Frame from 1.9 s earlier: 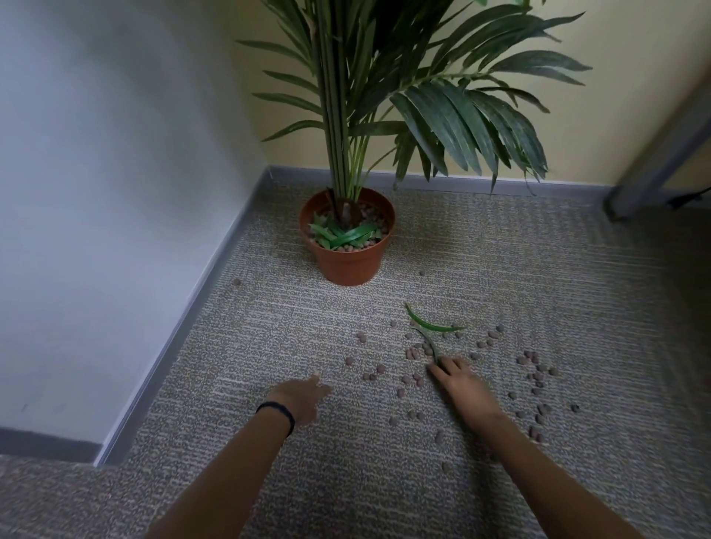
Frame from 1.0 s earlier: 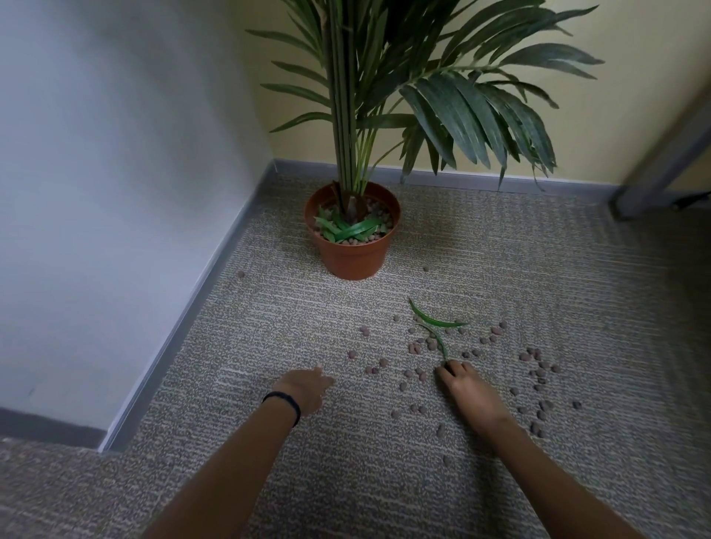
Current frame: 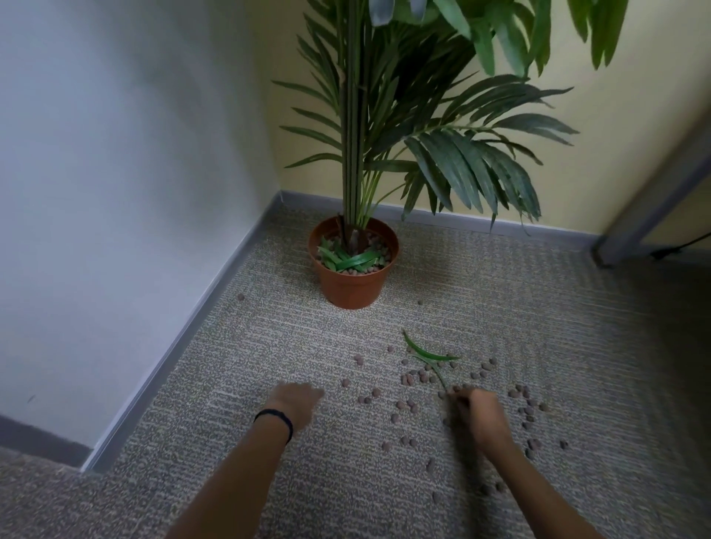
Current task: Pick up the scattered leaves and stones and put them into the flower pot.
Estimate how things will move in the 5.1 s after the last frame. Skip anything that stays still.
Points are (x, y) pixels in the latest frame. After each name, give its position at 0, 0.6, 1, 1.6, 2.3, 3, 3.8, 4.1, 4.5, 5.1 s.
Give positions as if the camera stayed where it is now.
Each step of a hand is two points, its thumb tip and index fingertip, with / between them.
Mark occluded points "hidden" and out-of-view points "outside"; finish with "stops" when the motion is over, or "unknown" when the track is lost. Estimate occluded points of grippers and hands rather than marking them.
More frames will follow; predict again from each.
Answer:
long green leaves: (427, 356) (427, 356) (427, 356) (419, 351) (427, 366) (376, 236) (366, 260) stops
handful of brown stones: (460, 393) (398, 280) (404, 242) hidden hidden hidden hidden hidden hidden hidden
left hand: (309, 405)/(319, 389) (380, 306)/(377, 288) (346, 300)/(342, 284) (352, 397)/(367, 365) (331, 390)/(345, 377) (360, 229)/(345, 226) (182, 432)/(181, 389) (182, 435)/(184, 383) (185, 435)/(185, 382) (177, 429)/(179, 383)
right hand: (466, 403)/(452, 405) (392, 279)/(390, 273) (406, 242)/(401, 234) (432, 380)/(421, 348) (445, 376)/(439, 379) (386, 222)/(377, 225) (286, 297)/(278, 298) (249, 314)/(250, 304) (249, 310)/(237, 299) (324, 266)/(312, 256)

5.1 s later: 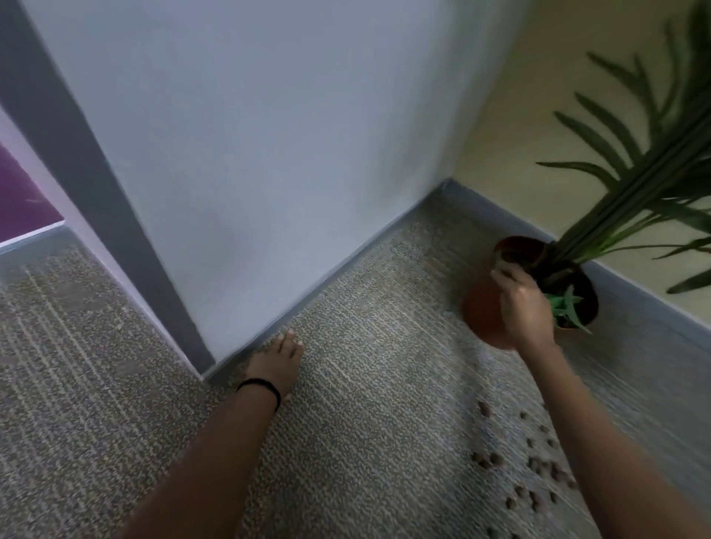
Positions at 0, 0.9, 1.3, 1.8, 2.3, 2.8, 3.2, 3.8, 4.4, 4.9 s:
handful of brown stones: hidden (541, 478) (538, 493) (547, 498) (596, 350) (577, 318) hidden hidden hidden hidden
handful of brown stones: (487, 460) (487, 460) (487, 460) (487, 460) (487, 460) (487, 460) (487, 460) (488, 457) (500, 462) (575, 323)
left hand: (284, 380)/(299, 334) (365, 431)/(379, 381) (343, 437)/(358, 378) (333, 422)/(359, 375) (331, 413)/(358, 375) (332, 416)/(357, 375) stops
right hand: (509, 293)/(495, 273) (509, 492)/(529, 462) (537, 520)/(522, 473) (558, 506)/(541, 494) (598, 346)/(594, 341) (589, 320)/(578, 299) (542, 441)/(550, 423) (476, 459)/(477, 432) (505, 463)/(499, 446) (580, 319)/(569, 312)

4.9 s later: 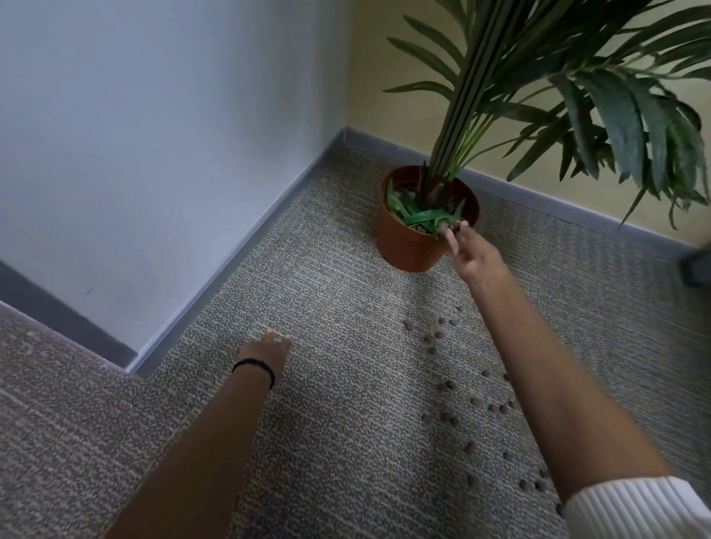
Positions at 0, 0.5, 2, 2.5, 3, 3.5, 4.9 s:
handful of brown stones: hidden hidden (555, 429) (547, 457) (510, 414) (489, 405) (466, 416)
few brown stones: hidden hidden (449, 386) (451, 385) (462, 390) (456, 406) (447, 412)
left hand: (267, 372)/(286, 331) (281, 358)/(281, 339) (372, 356)/(391, 354) (440, 399)/(448, 384) (438, 405)/(469, 391) (424, 407)/(456, 405) (440, 414)/(438, 410)
right hand: (454, 224)/(445, 220) (494, 249)/(486, 237) (550, 433)/(552, 410) (519, 458)/(550, 444) (502, 416)/(512, 400) (467, 420)/(488, 383) (464, 433)/(454, 409)

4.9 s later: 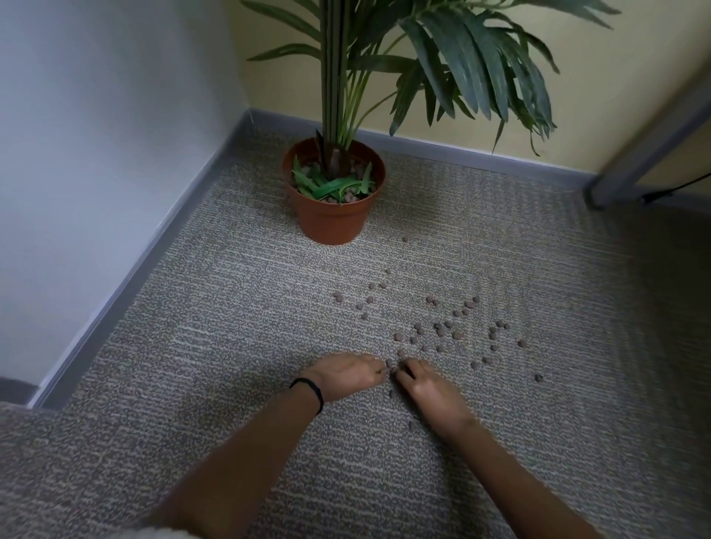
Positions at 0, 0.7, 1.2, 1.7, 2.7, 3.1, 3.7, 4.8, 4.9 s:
handful of brown stones: (402, 369) (426, 344) (425, 303) (398, 206) hidden hidden hidden hidden hidden
few brown stones: (380, 369) (319, 193) hidden hidden hidden hidden hidden hidden hidden
handful of brown stones: (447, 330) (447, 330) (447, 330) (447, 330) (447, 330) (443, 329) (418, 336) (397, 345) (397, 343)
left hand: (374, 373)/(374, 370) (330, 188)/(331, 187) (276, 260)/(271, 262) (238, 370)/(212, 321) stops
right hand: (402, 385)/(391, 365) (423, 339)/(423, 335) (429, 299)/(429, 296) (397, 198)/(394, 198) (427, 315)/(432, 298) (427, 343)/(445, 317) (402, 353)/(406, 330) (380, 373)/(379, 340) (383, 366)/(383, 333)

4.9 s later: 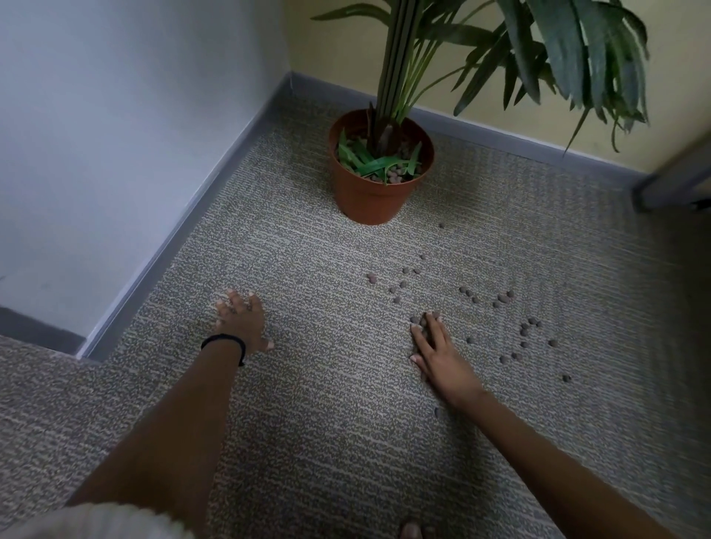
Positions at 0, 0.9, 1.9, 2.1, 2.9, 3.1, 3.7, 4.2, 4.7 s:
handful of brown stones: (425, 330) (428, 323) (436, 223) (414, 159) hidden hidden hidden hidden hidden
handful of brown stones: hidden (398, 291) (398, 291) (398, 291) (398, 291) (399, 294) (408, 321) (397, 169) hidden
left hand: (274, 340)/(248, 294) (274, 338)/(247, 292) (274, 338)/(247, 292) (273, 338)/(247, 292) (268, 340)/(251, 293) (255, 342)/(253, 298) (250, 348)/(249, 310) (244, 337)/(248, 309) (205, 351)/(196, 298)
right hand: (413, 351)/(414, 319) (437, 334)/(419, 309) (438, 216)/(438, 216) (415, 153)/(414, 154) (417, 256)/(415, 241) (386, 320)/(389, 284) (413, 326)/(402, 318) (399, 167)/(392, 159) (337, 223)/(317, 218)

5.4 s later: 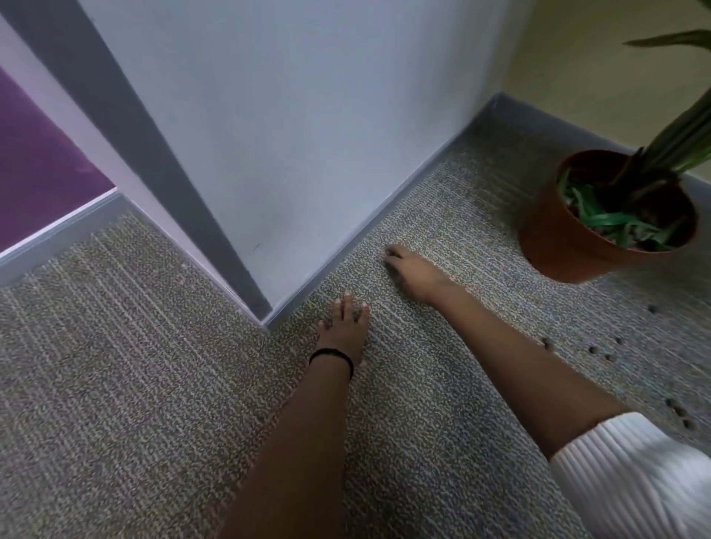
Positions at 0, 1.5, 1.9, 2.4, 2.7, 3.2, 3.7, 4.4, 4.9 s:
few brown stones: (548, 343) (548, 343) (540, 374) (503, 406) (527, 421) (543, 435) (595, 415) hidden hidden
left hand: (354, 358)/(361, 300) (356, 351)/(361, 303) (350, 374)/(359, 318) (356, 385)/(359, 323) (365, 384)/(359, 325) (377, 375)/(357, 327) (373, 377)/(356, 328) (369, 368)/(353, 320) (433, 364)/(420, 354)
right hand: (400, 272)/(387, 255) (554, 339)/(549, 321) (539, 380)/(534, 364) (527, 435)/(495, 390) (548, 448)/(518, 407) (555, 473)/(533, 436) (594, 417)/(580, 403) outside outside

